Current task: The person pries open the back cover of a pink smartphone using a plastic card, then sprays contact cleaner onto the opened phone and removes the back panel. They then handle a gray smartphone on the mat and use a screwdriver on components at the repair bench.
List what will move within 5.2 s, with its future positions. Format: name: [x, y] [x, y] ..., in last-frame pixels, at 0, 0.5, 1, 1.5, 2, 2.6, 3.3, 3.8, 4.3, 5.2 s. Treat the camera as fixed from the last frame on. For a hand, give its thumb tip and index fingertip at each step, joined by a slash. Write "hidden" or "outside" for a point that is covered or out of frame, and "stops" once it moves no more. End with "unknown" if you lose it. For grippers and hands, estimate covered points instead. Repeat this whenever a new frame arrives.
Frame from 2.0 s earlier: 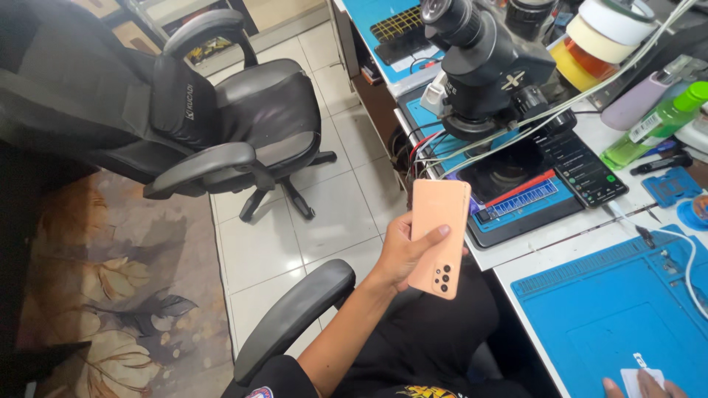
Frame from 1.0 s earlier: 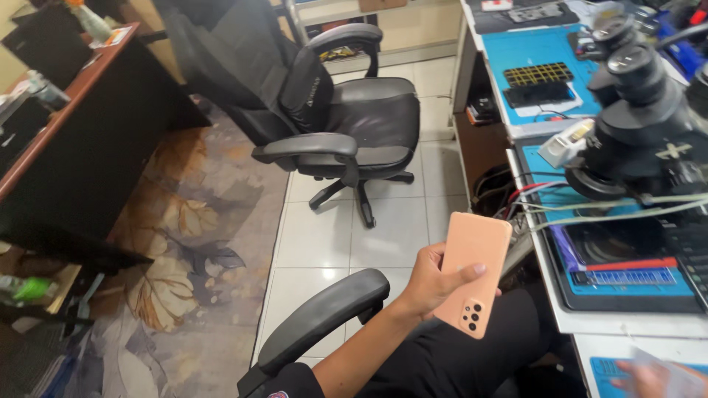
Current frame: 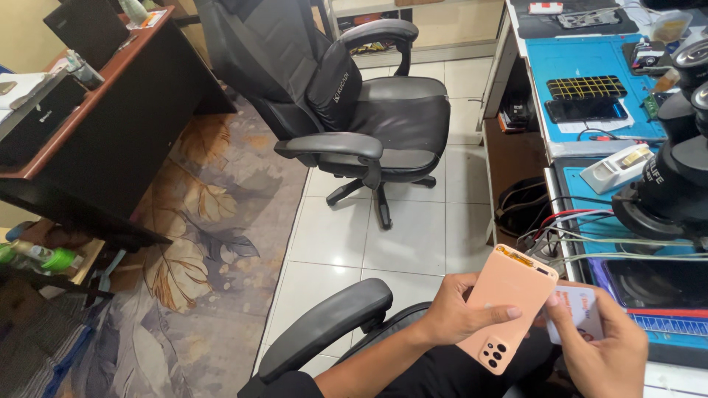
pink smartphone: [507, 307] [504, 303] [514, 312] [524, 324] [530, 325] [544, 336] outside outside outside outside
pink phone back cover with gray inside: [506, 311] [503, 308] [512, 316] [522, 327] [529, 328] [542, 339] outside outside outside outside
white plastic card: [575, 315] [558, 331] [566, 349] [587, 353] [581, 366] [593, 386] outside outside outside outside
left hand: [514, 311]/[520, 295] [508, 307]/[512, 293] [522, 314]/[523, 305] [531, 326]/[529, 313] [539, 338]/[543, 318] [554, 356]/[554, 332] outside outside outside outside
right hand: [553, 298]/[556, 288] [532, 326]/[537, 324] [537, 339]/[543, 338] [565, 343]/[562, 331] [550, 362]/[552, 349] [562, 379]/[567, 359] outside unknown

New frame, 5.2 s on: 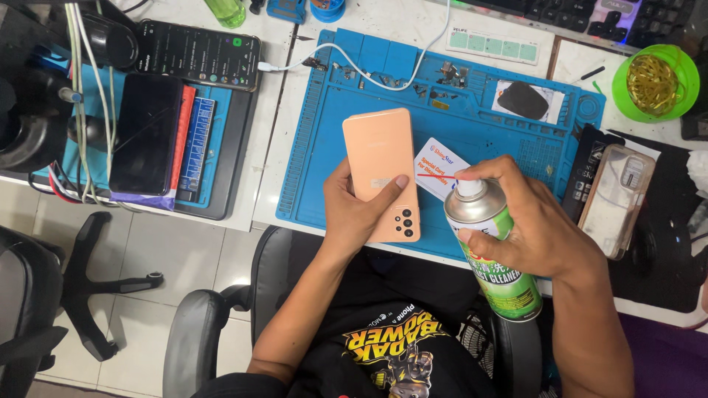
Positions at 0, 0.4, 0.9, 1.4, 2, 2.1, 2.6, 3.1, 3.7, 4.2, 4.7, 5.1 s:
pink smartphone: [383, 175] [385, 175] [372, 175] [359, 181] [368, 178] [368, 169] [372, 166] [375, 173] [376, 171] [375, 173] [392, 174] [397, 175]
pink phone back cover with gray inside: [383, 177] [385, 177] [372, 176] [359, 181] [369, 181] [368, 172] [373, 171] [376, 178] [377, 176] [374, 183] [391, 198] [393, 202]
white plastic card: [441, 169] [443, 169] [438, 174] [424, 178] [416, 192] [419, 184] [419, 193] [417, 206] [418, 205] [415, 209] [430, 215] [425, 222]
green contact cleaner spray can: [493, 250] [495, 248] [593, 168] [597, 135] [589, 142] stops
left hand: [403, 179]/[392, 158] [405, 180]/[392, 158] [395, 180]/[383, 160] [379, 185]/[368, 162] [380, 182]/[373, 161] [380, 172]/[373, 152] [381, 167]/[377, 152] [381, 171]/[382, 157] [392, 180]/[385, 163] [391, 184]/[384, 165] [402, 217]/[395, 186] [396, 215]/[394, 196]
right hand: [461, 238]/[469, 177] [463, 235]/[473, 178] [605, 149]/[669, 104] [610, 128]/[687, 97] [404, 182]/[403, 176] [397, 183]/[399, 181] [399, 200]/[404, 203] [398, 218]/[399, 216] [396, 208]/[400, 211] [395, 216]/[399, 215] [410, 215]/[409, 203] [408, 223]/[410, 210]

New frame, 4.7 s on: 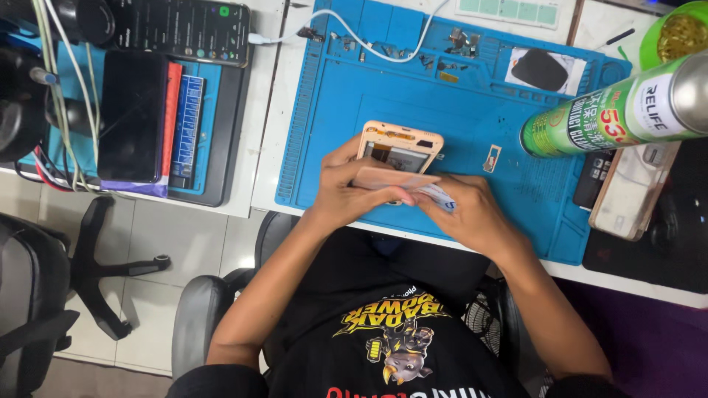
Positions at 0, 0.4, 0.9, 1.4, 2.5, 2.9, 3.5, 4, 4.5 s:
pink smartphone: [396, 155] [402, 156] [403, 168] [399, 174] [402, 170] [403, 168] [400, 173] stops
pink phone back cover with gray inside: [396, 180] [398, 184] [394, 194] [391, 197] [394, 196] [391, 197] [387, 199] [389, 198] [382, 201]
white plastic card: [437, 197] [432, 204] [431, 198] [433, 206] [430, 205] [429, 203] [423, 202] [418, 202] [414, 201]
left hand: [408, 200]/[399, 167] [401, 197]/[399, 178] [396, 194]/[399, 181] [397, 200]/[400, 184] [396, 198]/[402, 184] [394, 199]/[400, 185] [390, 200]/[397, 187] [391, 197]/[398, 187] [383, 198]/[396, 189]

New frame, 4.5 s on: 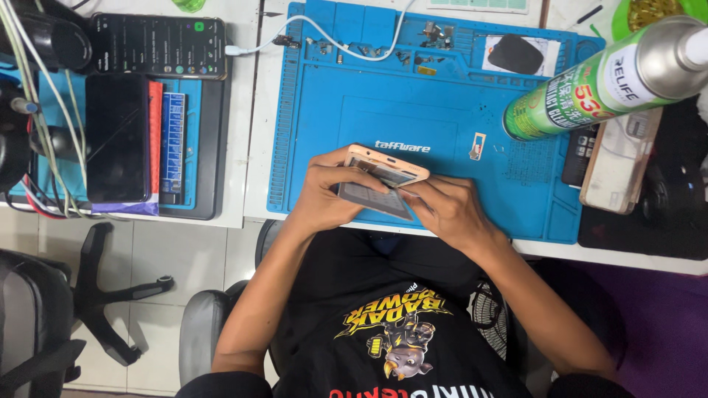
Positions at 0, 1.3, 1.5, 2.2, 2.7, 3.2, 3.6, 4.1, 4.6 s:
pink smartphone: [386, 170] [370, 131] [374, 141] [361, 165] [356, 178] [318, 184] [335, 178] [342, 183] [340, 175]
pink phone back cover with gray inside: [374, 199] [370, 131] [374, 141] [361, 165] [356, 180] [318, 186] [335, 179] [342, 185] [340, 177]
white plastic card: [406, 196] [446, 232] [431, 259] [431, 257] [457, 245] [430, 259] [420, 267] [417, 265] [421, 252]
left hand: [375, 196]/[386, 185] [356, 203]/[371, 144] [368, 214]/[375, 155] [379, 218]/[365, 179] [374, 233]/[360, 204] [320, 213]/[268, 147] [289, 185]/[366, 147] [298, 193]/[377, 168] [297, 184]/[372, 151]
right hand: [407, 195]/[405, 186] [445, 216]/[435, 213] [430, 239]/[421, 230] [433, 232]/[423, 226] [457, 222]/[453, 217] [412, 244]/[400, 240] [402, 252]/[394, 258] [397, 251]/[398, 259] [404, 245]/[403, 244]

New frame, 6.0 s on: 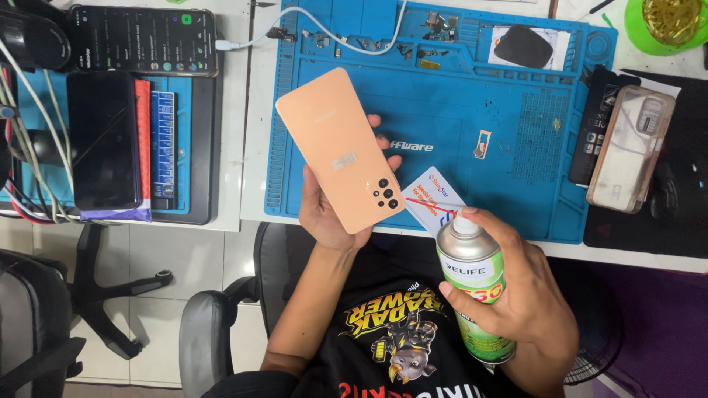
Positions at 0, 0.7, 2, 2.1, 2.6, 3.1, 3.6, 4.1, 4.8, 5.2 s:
pink smartphone: [340, 150] [337, 153] [367, 185] [366, 185] [366, 190] [348, 174] [369, 166] [388, 165] [398, 184] [402, 187]
pink phone back cover with gray inside: [340, 150] [337, 154] [367, 185] [366, 185] [366, 189] [374, 169] [453, 150] [529, 153] [379, 68] [354, 90]
white plastic card: [433, 200] [433, 219] [441, 258] [437, 256] [434, 246] [439, 223] [508, 214] [567, 225] [461, 50] [427, 50]
green contact cleaner spray can: [476, 287] [618, 118] [602, 102] stops
left hand: [303, 164]/[346, 113] [296, 159]/[349, 118] [327, 185]/[390, 151] [327, 183]/[387, 152] [345, 190]/[394, 162] [359, 177]/[376, 141] [348, 154]/[394, 133] [379, 171]/[387, 154] [392, 194]/[416, 152] [373, 212]/[414, 150]
right hand: [445, 286]/[472, 210] [576, 134]/outside [431, 250]/[419, 247] [426, 246]/[414, 241] [423, 234]/[414, 234] [380, 252]/[437, 205] [475, 205]/[493, 192] [549, 212]/[557, 193] [421, 46]/[443, 23] [399, 72]/[419, 20]

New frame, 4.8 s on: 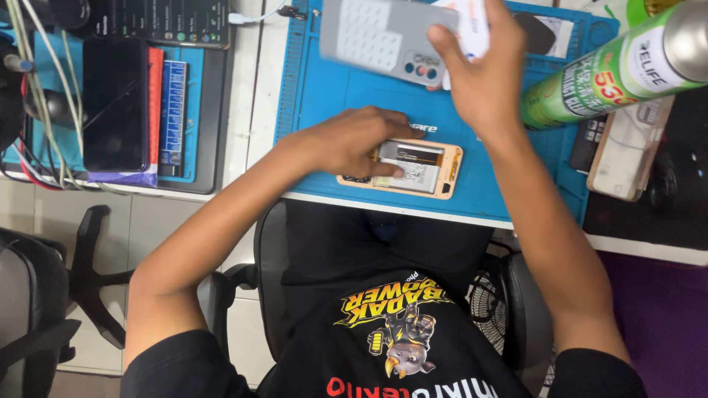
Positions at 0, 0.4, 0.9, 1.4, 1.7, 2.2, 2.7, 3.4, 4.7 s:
pink phone back cover with gray inside: [387, 40] [361, 70] stops
white plastic card: [467, 31] [434, 36] [427, 59] [425, 75] stops
left hand: [394, 176]/[420, 136] [375, 194]/[418, 133] [365, 201]/[404, 123] [342, 201]/[362, 110] [342, 195]/[359, 114] [347, 193]/[357, 102] [347, 194]/[358, 106] [344, 199]/[361, 124] [336, 197]/[347, 134]
right hand: [428, 26]/[450, 5] [406, 57]/[426, 6] [441, 75]/[437, 52] [430, 112]/[426, 51] [408, 208]/[407, 130] [395, 201]/[408, 118] [392, 198]/[405, 130] [408, 203]/[425, 131] [446, 204]/[458, 144]

